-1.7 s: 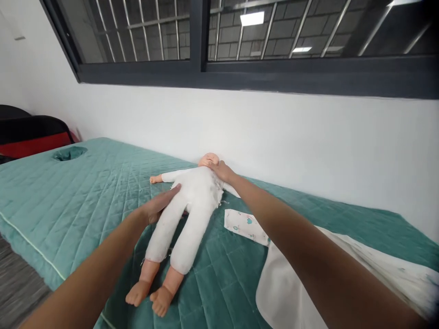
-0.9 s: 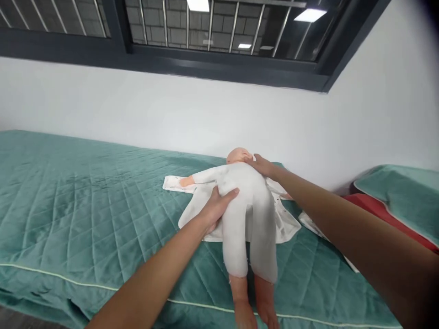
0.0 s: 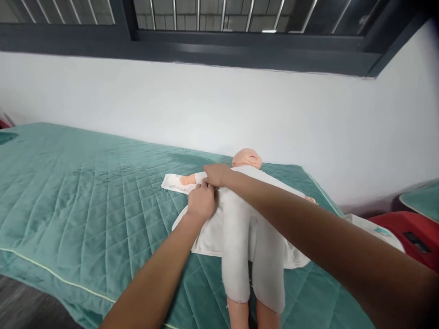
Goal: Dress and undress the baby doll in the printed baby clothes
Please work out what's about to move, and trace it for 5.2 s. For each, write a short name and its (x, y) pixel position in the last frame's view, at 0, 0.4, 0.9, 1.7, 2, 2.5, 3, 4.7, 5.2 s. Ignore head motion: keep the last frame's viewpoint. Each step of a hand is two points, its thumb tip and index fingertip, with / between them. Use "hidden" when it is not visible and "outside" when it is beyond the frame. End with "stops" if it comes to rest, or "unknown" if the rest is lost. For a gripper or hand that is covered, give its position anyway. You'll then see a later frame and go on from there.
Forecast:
baby doll: (248, 208) (260, 208) (276, 216) (271, 208) (269, 207) (258, 206) (259, 204) (252, 210) (252, 210)
printed baby shirt: (214, 227) (222, 219) (226, 221) (226, 219) (221, 218) (215, 217) (214, 217) (226, 198) (231, 202)
left hand: (213, 191)/(212, 187) (200, 178)/(201, 182) (197, 176)/(197, 181) (203, 190)/(196, 191) (207, 193)/(202, 198) (203, 189)/(203, 190) (217, 179)/(213, 179) (227, 230)/(225, 219) (242, 230)/(245, 241)
right hand: (204, 179)/(204, 173) (214, 172)/(213, 167) (222, 188)/(220, 183) (298, 193)/(297, 190) (290, 197)/(289, 185) (276, 187)/(276, 179) (280, 191)/(278, 181) (268, 199)/(265, 182) (267, 199)/(265, 183)

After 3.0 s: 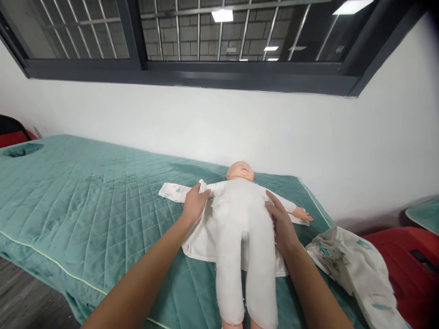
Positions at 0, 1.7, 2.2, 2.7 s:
baby doll: (242, 212) (233, 217) stops
printed baby shirt: (206, 224) (215, 207) (219, 212) (222, 209)
left hand: (209, 189)/(206, 188) (211, 235)/(211, 225) (221, 234)/(224, 244) (231, 233)/(227, 245)
right hand: (265, 201)/(267, 192) (252, 208)/(254, 192) (252, 208)/(254, 193) (255, 211)/(255, 199)

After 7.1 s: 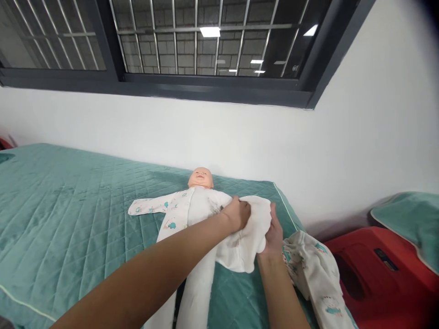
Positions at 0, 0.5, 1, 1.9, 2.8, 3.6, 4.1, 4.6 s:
baby doll: (197, 218) (198, 230) stops
printed baby shirt: (240, 238) (228, 225) (201, 228) (195, 223) (188, 219) (192, 224) (191, 227) (195, 225)
left hand: (245, 218)/(244, 219) (223, 207)/(222, 207) (219, 198)/(221, 189) (202, 182)/(202, 178) (171, 209)/(176, 207) (161, 262)/(168, 240) (148, 268)/(153, 263) (171, 207)/(182, 208)
right hand: (271, 201)/(254, 203) (238, 217)/(233, 201) (222, 229)/(213, 211) (202, 240)/(211, 231) (192, 243)/(188, 223) (215, 258)/(220, 246) (218, 278)/(222, 278) (222, 214)/(213, 215)

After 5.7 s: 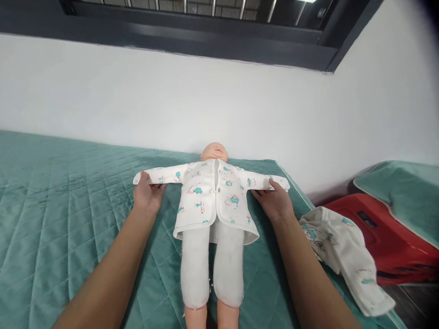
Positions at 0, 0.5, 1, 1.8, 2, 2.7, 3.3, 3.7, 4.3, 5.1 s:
printed baby shirt: (215, 196) (215, 197) (214, 197) (216, 196) (215, 195) (160, 216) stops
printed baby pants: (343, 249) (343, 249) (343, 249) (343, 249) (343, 249) (331, 249) hidden hidden hidden hidden
left hand: (145, 171)/(150, 169) (137, 174)/(143, 170) (141, 167)/(131, 157) (216, 244)/(214, 210) (199, 221)/(198, 219) (127, 249)/(133, 238) unknown
right hand: (268, 181)/(267, 177) (271, 182)/(273, 178) (255, 180)/(260, 169) (233, 238)/(228, 224) (244, 224)/(238, 221) (344, 267)/(344, 249) unknown

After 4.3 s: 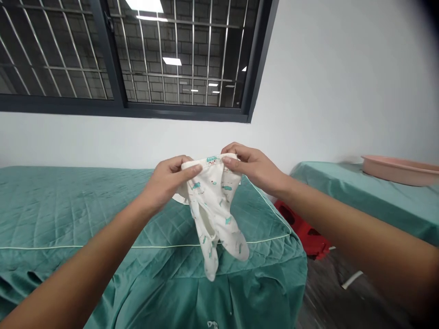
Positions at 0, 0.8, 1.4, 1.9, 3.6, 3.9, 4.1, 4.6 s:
printed baby pants: (214, 206) (190, 215) (199, 222) (194, 225) (203, 240) (209, 232) (210, 224) (207, 213)
left hand: (204, 167)/(199, 176) (204, 184)/(204, 185) (201, 182)/(206, 184) (204, 196)/(206, 196) (213, 218)/(215, 217) (218, 207)/(220, 209) (214, 200)/(218, 200) (216, 186)/(215, 188)
right hand: (222, 158)/(224, 166) (203, 163)/(205, 174) (200, 198)/(201, 203) (200, 206)/(194, 204) (216, 219)/(214, 220) (223, 211)/(221, 211) (225, 204)/(220, 204) (224, 192)/(220, 192)

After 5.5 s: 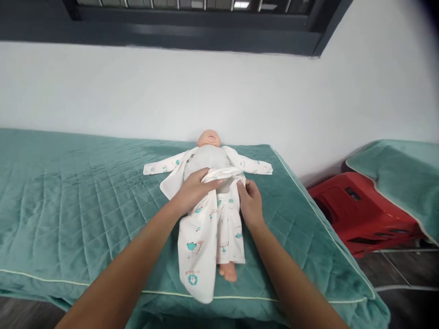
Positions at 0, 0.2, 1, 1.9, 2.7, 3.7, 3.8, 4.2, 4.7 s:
printed baby pants: (211, 224) (205, 224) (201, 209) (213, 222) (221, 261) (215, 263) (216, 262) (208, 251) (204, 231)
left hand: (224, 179)/(219, 180) (205, 181)/(208, 180) (197, 179)/(200, 177) (205, 187)/(209, 193) (204, 279)/(209, 252) (199, 284)/(193, 274) (196, 276)/(190, 266) (180, 235)/(179, 230) (179, 201)/(185, 193)
right hand: (238, 182)/(237, 185) (230, 186)/(231, 179) (208, 175)/(213, 177) (205, 182)/(205, 181) (210, 223)/(205, 223) (208, 230)/(208, 226) (207, 230)/(207, 225) (205, 235)/(206, 221) (206, 214)/(210, 211)

